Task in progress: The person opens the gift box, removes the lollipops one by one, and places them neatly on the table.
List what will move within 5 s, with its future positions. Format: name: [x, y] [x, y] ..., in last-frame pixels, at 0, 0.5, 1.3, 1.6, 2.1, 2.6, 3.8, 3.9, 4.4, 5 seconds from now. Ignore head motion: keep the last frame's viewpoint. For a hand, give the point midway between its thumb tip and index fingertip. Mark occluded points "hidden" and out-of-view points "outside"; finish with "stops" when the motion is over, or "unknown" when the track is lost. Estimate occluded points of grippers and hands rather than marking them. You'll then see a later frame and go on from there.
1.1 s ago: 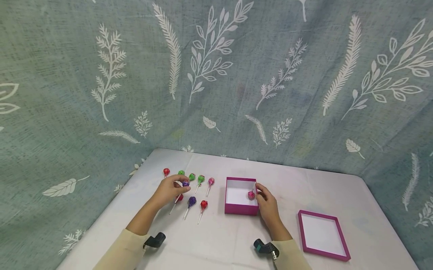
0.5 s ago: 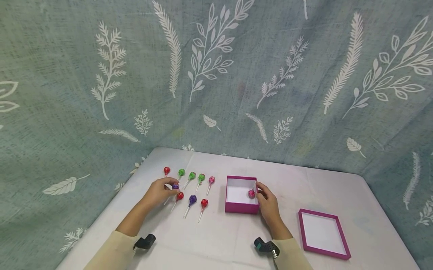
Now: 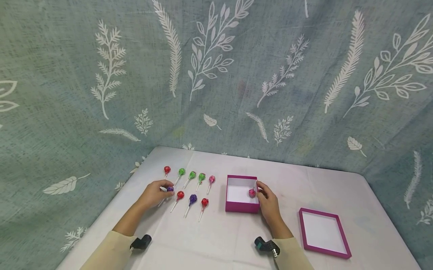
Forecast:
left hand: [166, 189] [165, 190] [165, 189] [164, 186] [180, 176] [206, 176] [244, 188] [245, 189] [245, 191] [245, 196]

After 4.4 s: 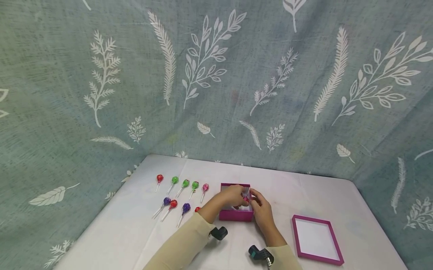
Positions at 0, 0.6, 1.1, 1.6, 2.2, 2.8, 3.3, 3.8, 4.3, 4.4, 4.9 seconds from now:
pink lollipop: [246, 200] [248, 199] [248, 196] [243, 186] [231, 180] [215, 179] [193, 181] [170, 191] [165, 195] [164, 195] [158, 194]
left hand: [239, 198] [239, 203] [239, 195] [241, 180] [227, 175] [211, 179] [189, 181] [167, 193] [161, 196] [160, 196] [154, 195]

